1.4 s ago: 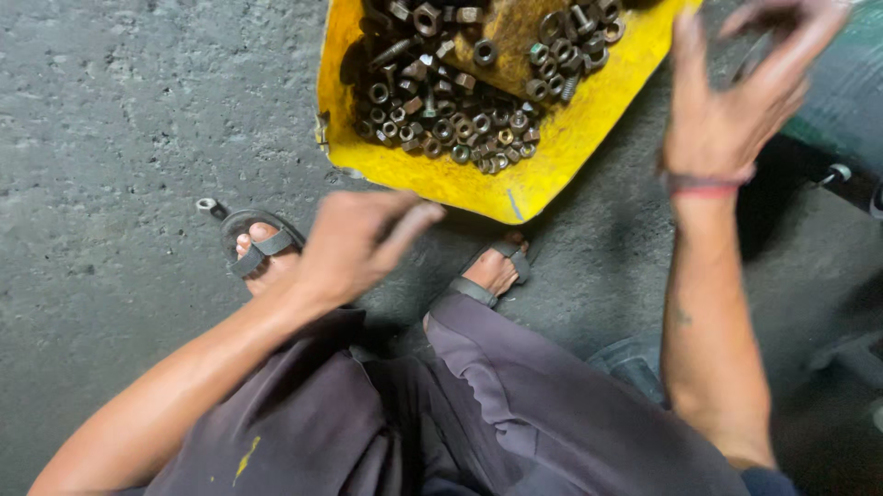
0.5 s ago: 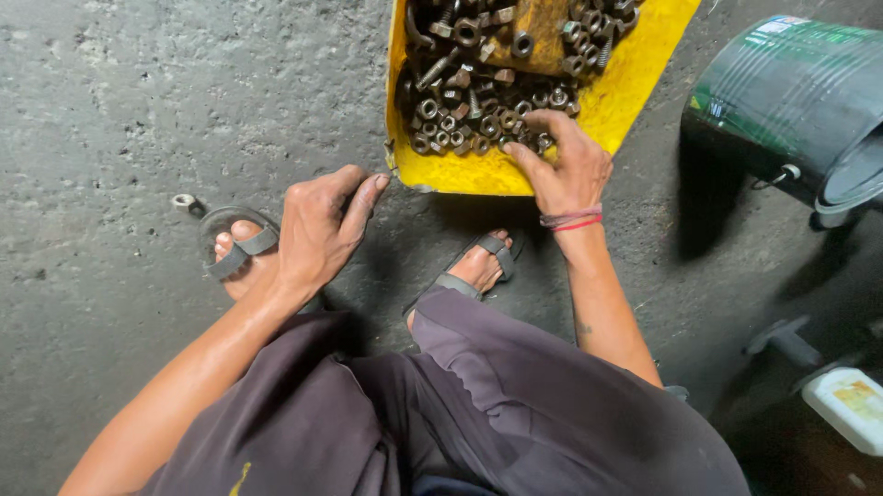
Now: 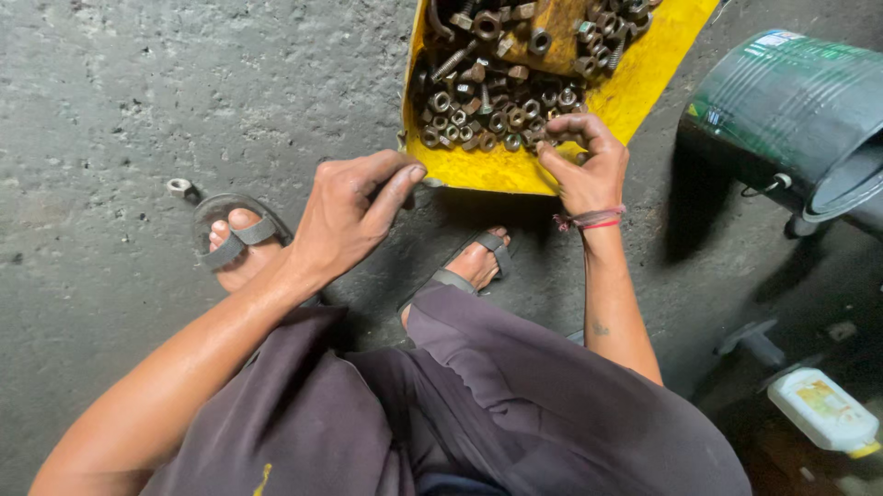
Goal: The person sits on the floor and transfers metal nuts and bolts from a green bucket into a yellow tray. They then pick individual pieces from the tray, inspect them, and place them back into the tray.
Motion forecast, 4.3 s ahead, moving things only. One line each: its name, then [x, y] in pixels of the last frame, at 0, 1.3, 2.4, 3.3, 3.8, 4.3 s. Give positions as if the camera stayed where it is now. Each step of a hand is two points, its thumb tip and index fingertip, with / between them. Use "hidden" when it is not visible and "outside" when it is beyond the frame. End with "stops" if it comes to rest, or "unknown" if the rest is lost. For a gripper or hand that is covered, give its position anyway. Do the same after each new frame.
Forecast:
yellow plastic tray: [541, 80] [541, 80] [541, 80] [541, 80] [514, 129] [503, 146]
left hand: [414, 173]/[416, 170] [461, 256]/[468, 260] [459, 236]/[463, 237] [467, 209]/[473, 228] [416, 217]/[432, 192] [354, 250]/[358, 240]
right hand: [543, 144]/[553, 130] [492, 126]/[503, 112] [512, 131]/[529, 113] [482, 143]/[491, 137] [505, 209]/[518, 226] [427, 208]/[473, 178]

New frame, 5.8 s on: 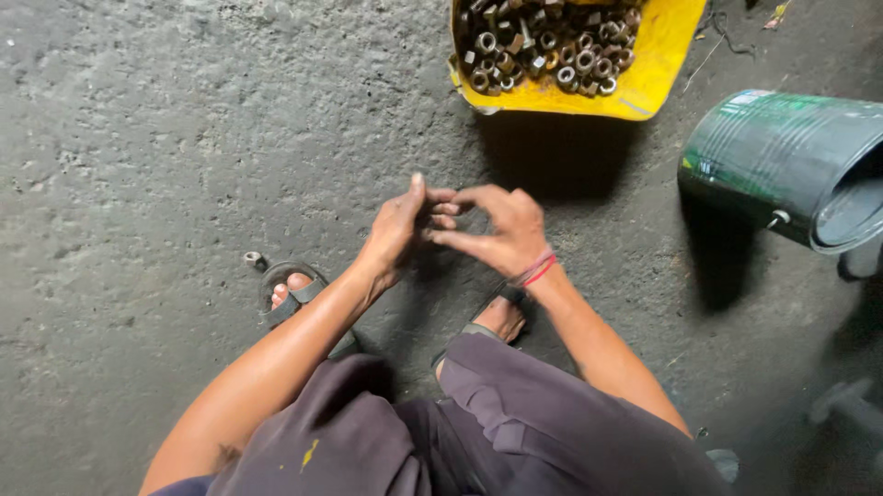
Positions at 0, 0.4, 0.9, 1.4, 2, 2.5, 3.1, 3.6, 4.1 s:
yellow plastic tray: [568, 48] [559, 59] [579, 138] [579, 138] [579, 138] [579, 138] [573, 103] [561, 143] [506, 144]
greenish metal nut: hidden hidden hidden hidden [475, 187] [509, 207] hidden hidden hidden
left hand: [422, 165]/[461, 191] [434, 140]/[438, 169] [402, 222]/[401, 235] [378, 188]/[386, 202] [422, 220]/[437, 227] [448, 208]/[449, 222] [461, 129]/[426, 135] [430, 183]/[402, 211] [468, 254]/[437, 285]
right hand: [451, 206]/[474, 173] [569, 159]/[570, 137] [488, 200]/[492, 187] [489, 186]/[491, 177] [477, 192]/[474, 178] [508, 221]/[512, 207] [568, 193]/[606, 197] [617, 193]/[607, 207] unknown

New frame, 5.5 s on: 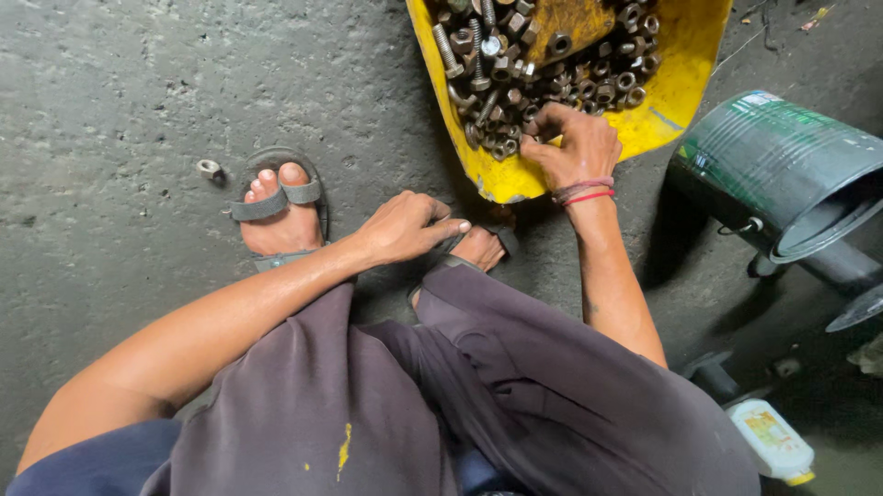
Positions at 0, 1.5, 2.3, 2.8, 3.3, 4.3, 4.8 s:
left hand: [464, 225]/[431, 235] [480, 214]/[471, 242] [468, 212]/[460, 239] [465, 207]/[456, 235] [466, 204]/[460, 231] [467, 200]/[462, 228] [469, 196]/[464, 224]
right hand: [522, 140]/[536, 131] [533, 116]/[573, 112] [590, 113]/[614, 104] [576, 117]/[592, 104] [532, 115]/[548, 81] [551, 139]/[562, 108] [551, 127]/[567, 104]

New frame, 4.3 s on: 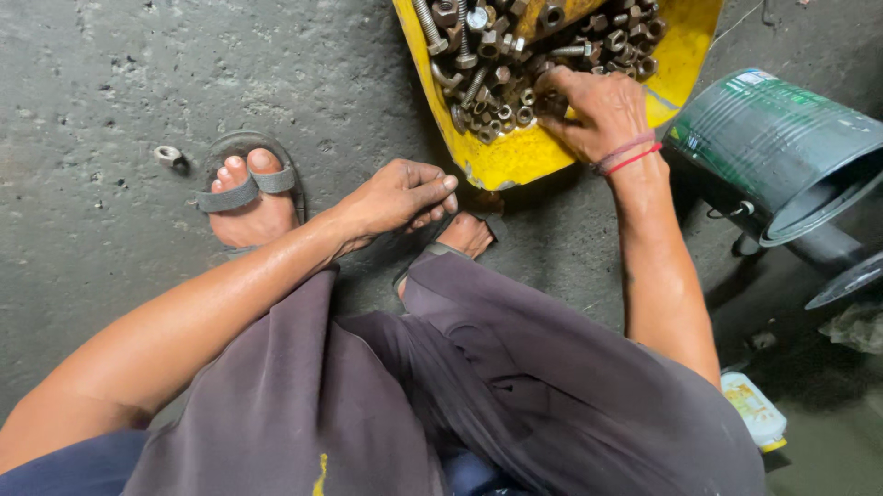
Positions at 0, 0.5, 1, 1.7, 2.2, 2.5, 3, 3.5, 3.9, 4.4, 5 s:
small metal hex nut: hidden hidden hidden [544, 141] [512, 178] hidden hidden hidden hidden hidden hidden
handful of metal nuts: hidden hidden hidden hidden [456, 168] [442, 183] [408, 207] [410, 207] [407, 206] stops
left hand: [453, 182]/[448, 211] [455, 177]/[450, 207] [460, 173]/[453, 202] [469, 155]/[490, 170] [493, 179]/[511, 167] [475, 199]/[485, 196] [442, 222]/[448, 224] [443, 223]/[448, 225] [440, 221]/[446, 222] stops
right hand: [540, 116]/[552, 83] [541, 104]/[558, 79] [509, 100]/[527, 68] [543, 150]/[560, 133] [511, 192]/[527, 181] [542, 167]/[559, 153] [550, 99]/[583, 94] [547, 97]/[578, 92] [583, 100]/[598, 90] [573, 93]/[594, 86] [496, 110]/[522, 99]

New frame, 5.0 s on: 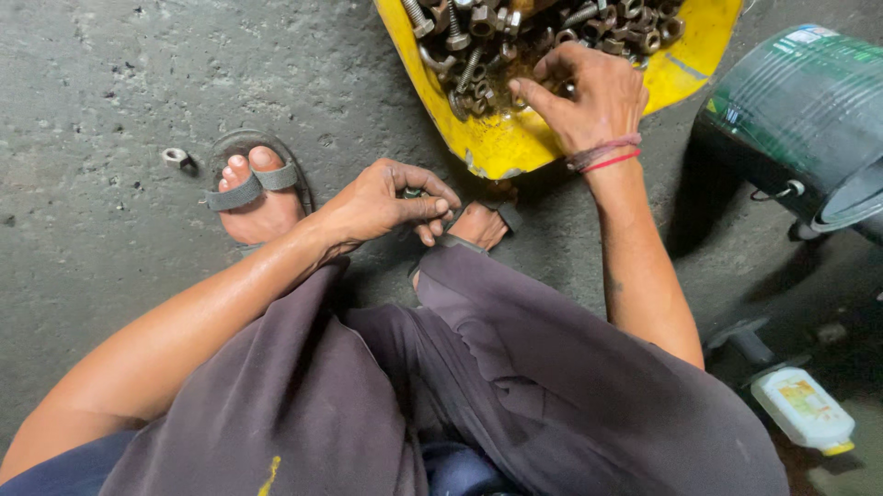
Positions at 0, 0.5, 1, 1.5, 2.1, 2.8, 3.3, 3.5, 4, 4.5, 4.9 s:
small metal hex nut: hidden hidden hidden hidden hidden hidden hidden [548, 49] [522, 141] hidden hidden
handful of metal nuts: [411, 193] [412, 191] [414, 194] [417, 188] [423, 184] [420, 183] [415, 185] [411, 182] [451, 191] hidden hidden
left hand: [445, 206]/[452, 208] [447, 203]/[455, 205] [446, 206]/[454, 208] [449, 202]/[458, 203] [454, 195]/[462, 197] [450, 194]/[459, 196] [445, 195]/[454, 196] [444, 191]/[454, 193] [449, 153]/[471, 188] [445, 169]/[432, 209] [449, 172]/[436, 209]
right hand: [506, 89]/[535, 75] [537, 108]/[553, 87] [507, 92]/[530, 76] [624, 76]/[632, 66] [566, 84]/[579, 28] [498, 130]/[517, 88] [536, 47]/[561, 12] [552, 59]/[566, 39] [529, 150]/[529, 131] [488, 140]/[504, 95] [504, 60]/[539, 25]

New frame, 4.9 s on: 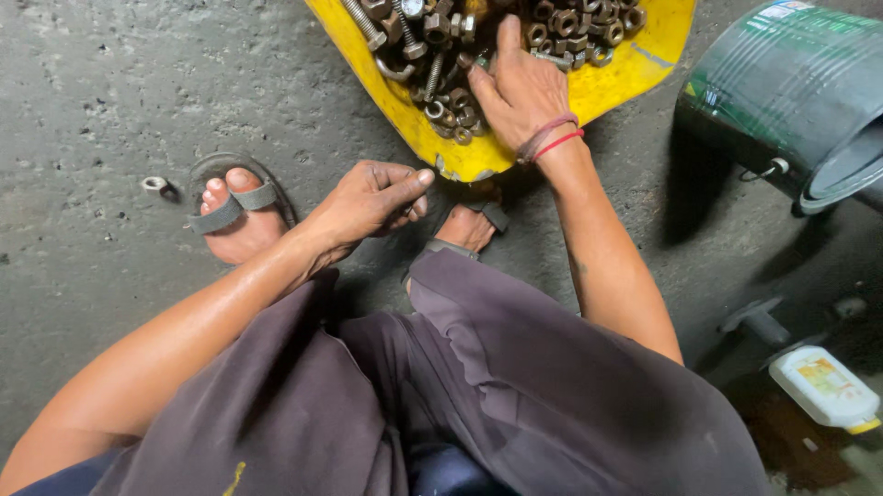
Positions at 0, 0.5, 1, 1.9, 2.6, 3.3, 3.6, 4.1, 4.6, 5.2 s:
left hand: [427, 176]/[418, 214] [422, 171]/[415, 210] [425, 168]/[418, 206] [443, 139]/[465, 153] [426, 173]/[435, 199] [431, 173]/[440, 198] [428, 174]/[436, 199] [432, 174]/[439, 200] [424, 166]/[433, 192] [445, 177]/[455, 175]
right hand: [474, 61]/[506, 23] [523, 89]/[547, 66] [484, 65]/[513, 42] [501, 155]/[511, 134] [498, 87]/[516, 63] [528, 37]/[557, 24] [481, 90]/[501, 66] [538, 28]/[559, 33] [497, 55]/[523, 29] [531, 106]/[543, 85]

